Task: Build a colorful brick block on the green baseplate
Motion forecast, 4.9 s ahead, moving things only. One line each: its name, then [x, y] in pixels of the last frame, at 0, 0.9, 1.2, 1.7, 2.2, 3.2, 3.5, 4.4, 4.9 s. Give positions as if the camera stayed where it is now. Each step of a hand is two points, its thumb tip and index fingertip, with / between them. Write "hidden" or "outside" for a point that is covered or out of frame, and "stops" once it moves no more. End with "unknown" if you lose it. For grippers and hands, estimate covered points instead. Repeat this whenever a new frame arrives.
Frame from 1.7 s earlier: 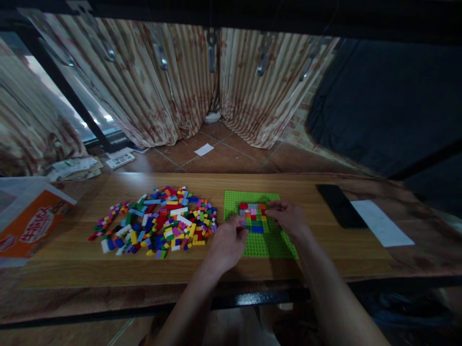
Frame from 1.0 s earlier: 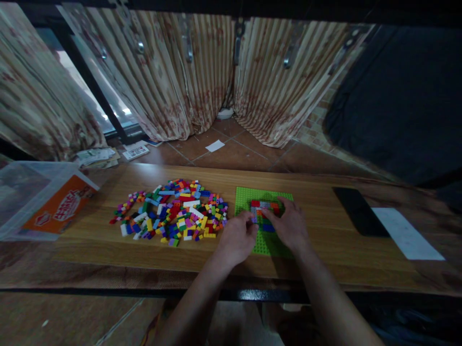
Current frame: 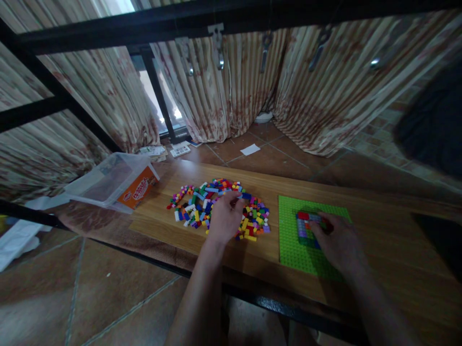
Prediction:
long red brick: hidden [218, 202] [221, 201] [249, 204] [280, 218] [285, 222] [290, 219] [291, 220] [271, 227]
small red brick: hidden [216, 202] [218, 200] [245, 201] [279, 214] [282, 222] [277, 216] hidden hidden
left hand: [241, 201]/[243, 198] [215, 209]/[217, 206] [219, 204]/[218, 203] [249, 205]/[245, 198] [278, 203]/[276, 214] [276, 204]/[278, 220] [275, 210]/[276, 218] [288, 214]/[285, 227] [222, 199]/[221, 205]
right hand: [311, 221]/[315, 215] [310, 221]/[313, 215] [310, 220]/[314, 215] [310, 214]/[305, 210] [283, 211]/[278, 216] [293, 211]/[285, 222] [298, 207]/[289, 221] [296, 205]/[289, 221] [271, 213]/[269, 216]

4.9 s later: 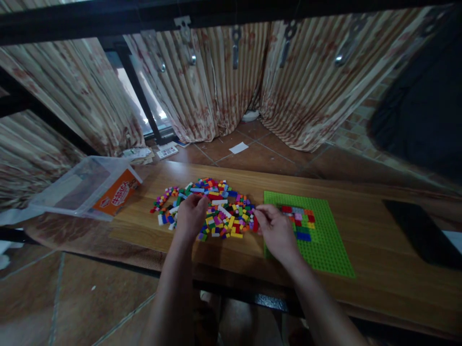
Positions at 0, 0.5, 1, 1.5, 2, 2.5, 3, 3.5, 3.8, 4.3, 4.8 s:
long red brick: [256, 223] [243, 226] [241, 229] hidden hidden hidden hidden [245, 223] stops
small black brick: hidden hidden hidden hidden hidden hidden hidden hidden [229, 209] [242, 202] [260, 208]
left hand: [206, 199]/[206, 205] [203, 205]/[211, 202] [212, 216]/[225, 212] [209, 218]/[219, 218] [216, 215]/[226, 211] [219, 213]/[226, 210] [224, 211]/[227, 207] [229, 211]/[227, 209] [226, 212]/[226, 209] [240, 209]/[242, 206] [263, 212]/[260, 209]
right hand: [255, 210]/[254, 212] [245, 215]/[241, 212] [244, 216]/[236, 213] [243, 217]/[236, 214] [236, 217]/[235, 214] [237, 214]/[234, 214] [244, 211]/[238, 210] [251, 208]/[245, 207] [251, 207]/[246, 206] [246, 207]/[242, 205] [263, 206]/[261, 212]

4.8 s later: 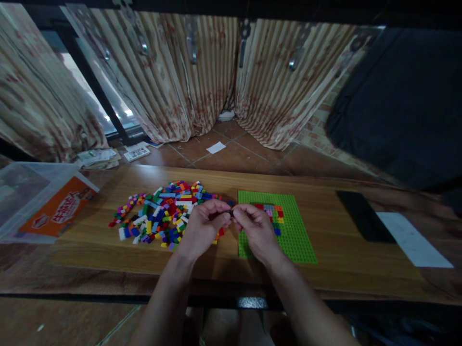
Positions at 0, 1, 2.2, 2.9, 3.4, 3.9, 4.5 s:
small black brick: [232, 210] [260, 212] hidden hidden hidden hidden hidden
left hand: [234, 215]/[232, 212] [258, 218]/[262, 210] [258, 226]/[262, 215] [258, 228]/[262, 217] stops
right hand: [234, 209]/[233, 215] [279, 210]/[273, 202] [275, 206]/[269, 205] [269, 213]/[262, 209] stops

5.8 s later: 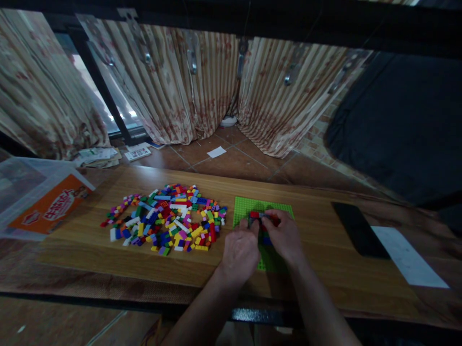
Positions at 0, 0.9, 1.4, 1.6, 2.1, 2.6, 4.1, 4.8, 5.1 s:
small black brick: hidden [248, 217] [253, 216] [253, 217] [259, 219] [258, 220] [256, 220] hidden hidden
left hand: [251, 239]/[257, 224] [246, 224]/[251, 218] [253, 220]/[254, 214] [253, 221]/[256, 217] [253, 221]/[260, 216] [254, 221]/[261, 216] [253, 222]/[256, 211] stops
right hand: [264, 217]/[264, 214] [275, 209]/[271, 209] [260, 222]/[254, 216] [258, 225]/[251, 217] [263, 223]/[257, 217] [264, 224]/[261, 215] [265, 217]/[270, 206] stops

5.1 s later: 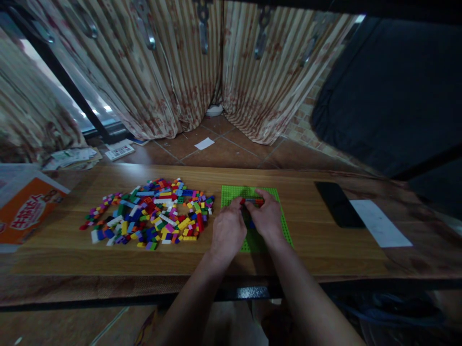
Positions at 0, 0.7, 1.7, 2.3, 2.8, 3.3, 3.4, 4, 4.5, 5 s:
long yellow brick: hidden hidden hidden hidden [178, 222] [180, 217] [178, 213] [222, 211] [248, 212] [254, 212]
left hand: [238, 210]/[243, 200] [230, 209]/[233, 196] [184, 201]/[189, 195] [158, 228]/[174, 222] [171, 228]/[180, 224] [174, 220]/[179, 221] [173, 218]/[177, 218] [221, 215]/[227, 213] [239, 219]/[246, 210] [236, 222]/[240, 215]
right hand: [249, 201]/[254, 190] [281, 190]/[281, 188] [260, 196]/[261, 194] [254, 196]/[254, 195] [253, 195]/[253, 194] unknown

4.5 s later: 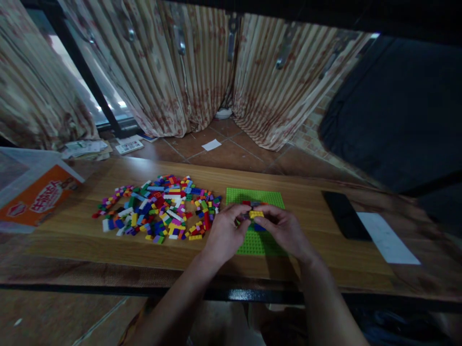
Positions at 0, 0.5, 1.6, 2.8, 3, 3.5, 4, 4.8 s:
left hand: [247, 220]/[254, 212] [243, 224]/[247, 217] [246, 229]/[250, 215] [247, 230]/[256, 215] [247, 231]/[256, 215] [241, 220]/[248, 203] [187, 186]/[190, 185] [180, 194]/[183, 190]
right hand: [256, 219]/[252, 213] [262, 218]/[260, 214] [264, 215]/[261, 216] [264, 212]/[260, 215] [262, 212]/[260, 216] [287, 198]/[284, 206] [274, 199]/[272, 204] [217, 224]/[210, 217]

